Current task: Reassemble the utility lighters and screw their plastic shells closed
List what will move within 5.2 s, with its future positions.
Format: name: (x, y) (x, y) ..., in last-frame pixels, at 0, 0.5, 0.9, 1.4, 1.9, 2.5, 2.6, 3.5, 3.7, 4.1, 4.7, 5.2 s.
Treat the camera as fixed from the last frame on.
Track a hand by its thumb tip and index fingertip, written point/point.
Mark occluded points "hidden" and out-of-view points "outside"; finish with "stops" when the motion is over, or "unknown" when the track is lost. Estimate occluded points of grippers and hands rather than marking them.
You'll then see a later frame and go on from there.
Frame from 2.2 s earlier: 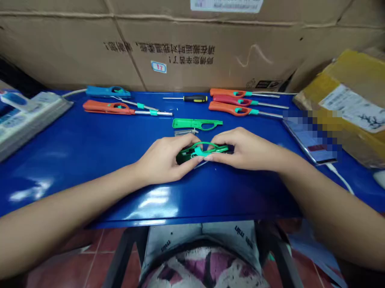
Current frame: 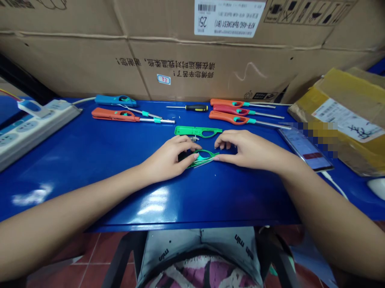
left hand: (199, 155)/(203, 150) (200, 156)/(205, 152) (200, 158)/(205, 153) (200, 158)/(205, 154) (200, 158)/(205, 154) (202, 164)/(204, 154) (202, 166)/(202, 158) (197, 164)/(200, 166) (198, 163)/(201, 166) (198, 164)/(202, 164) (199, 167)/(202, 159) (200, 165)/(201, 157)
right hand: (214, 159)/(216, 151) (222, 160)/(225, 159) (222, 162)/(226, 161) (220, 162)/(224, 162) (220, 162)/(222, 160) (223, 159)/(223, 159) (219, 158)/(220, 158) (219, 159)/(214, 154) (212, 161)/(205, 156) (208, 161)/(202, 157) (210, 162)/(204, 158) (206, 159)/(203, 160)

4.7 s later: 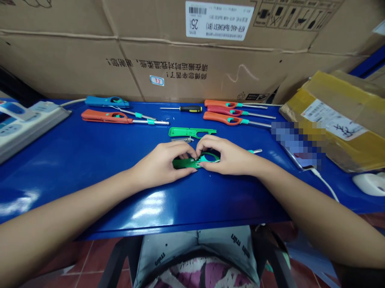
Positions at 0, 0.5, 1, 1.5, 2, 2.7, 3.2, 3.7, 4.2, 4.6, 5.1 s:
small clear fuel tank: (183, 140) (183, 140) (181, 140) (181, 143) (188, 152) (193, 153) (194, 158) stops
left hand: (194, 168)/(197, 160) (194, 167)/(195, 158) (182, 147)/(184, 141) (181, 146)/(180, 143) (189, 156)/(191, 152) (190, 154)/(196, 151) (193, 153)/(194, 159) (193, 154)/(194, 160) (192, 154)/(191, 163) stops
right hand: (205, 163)/(198, 159) (200, 160)/(198, 161) (205, 161)/(202, 160) (203, 164)/(203, 165) (206, 166)/(206, 167) (209, 161)/(211, 161) (210, 161)/(213, 162) (211, 160)/(210, 162) stops

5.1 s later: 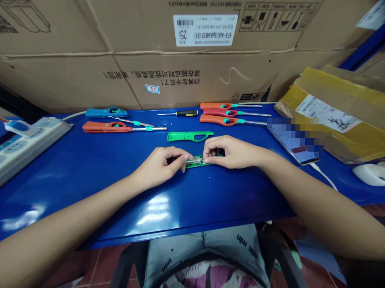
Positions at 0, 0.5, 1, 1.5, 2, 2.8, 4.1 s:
left hand: (190, 157)/(189, 167) (188, 156)/(182, 169) (189, 155)/(185, 168) (189, 153)/(188, 164) (189, 153)/(190, 161) (188, 153)/(190, 160) (191, 170)/(196, 158)

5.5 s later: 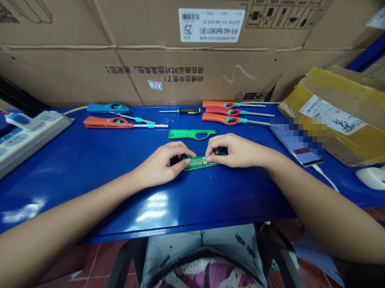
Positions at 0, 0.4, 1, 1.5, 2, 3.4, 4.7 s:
green lighter body with trigger and metal nozzle: (209, 162) (209, 162) (208, 162) (207, 159) (205, 161) (200, 154) (202, 153)
small clear fuel tank: (197, 162) (196, 163) (194, 165) (194, 164) (192, 164) (183, 159) hidden
left hand: (191, 161)/(199, 158) (190, 162)/(198, 159) (194, 168)/(198, 161) (194, 167)/(196, 163) (190, 166)/(192, 162) (190, 161)/(195, 158) (191, 161)/(197, 161)
right hand: (211, 159)/(209, 163) (210, 157)/(209, 159) (206, 174)/(203, 159) (206, 166)/(200, 159) (216, 168)/(220, 165) (205, 157)/(203, 151) (212, 155)/(204, 151)

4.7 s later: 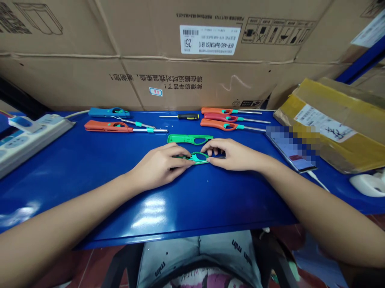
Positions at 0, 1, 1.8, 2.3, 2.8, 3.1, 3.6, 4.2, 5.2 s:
green plastic shell half: (189, 139) (189, 139) (190, 144) (192, 144) (195, 158) (195, 159) (191, 162) (193, 162) (192, 157)
left hand: (189, 166)/(195, 165) (189, 167)/(195, 169) (181, 147)/(184, 132) (177, 146)/(178, 145) (182, 162)/(190, 156) (185, 168)/(189, 156) (181, 169)/(180, 161) (181, 170)/(182, 161) (186, 164)/(189, 158)
right hand: (209, 160)/(202, 156) (214, 162)/(219, 162) (211, 144)/(212, 143) (214, 143)/(212, 143) (202, 162)/(196, 159) (203, 166)/(200, 159) (199, 167)/(193, 160) (198, 169)/(193, 160) (201, 161)/(196, 159)

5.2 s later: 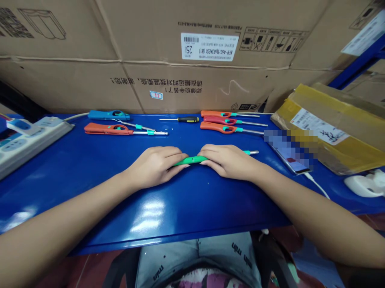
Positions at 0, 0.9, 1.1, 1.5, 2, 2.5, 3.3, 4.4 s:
green lighter body with trigger and metal nozzle: (200, 161) (206, 150) (210, 148) (206, 154) (205, 155) (206, 159) (203, 154) (202, 159)
green plastic shell half: (193, 159) (194, 150) (199, 148) (196, 153) (196, 154) (197, 159) (193, 154) (193, 158)
left hand: (187, 166)/(190, 160) (184, 160)/(187, 152) (183, 159)/(185, 151) (187, 150)/(188, 152) (189, 164)/(194, 153) (192, 168)/(197, 160) (181, 161)/(188, 152) (185, 162)/(184, 162)
right hand: (202, 164)/(196, 162) (214, 154)/(215, 153) (218, 152)/(218, 149) (206, 166)/(200, 146) (206, 160)/(196, 151) (203, 164)/(200, 161) (213, 157)/(209, 157) (207, 151)/(210, 157)

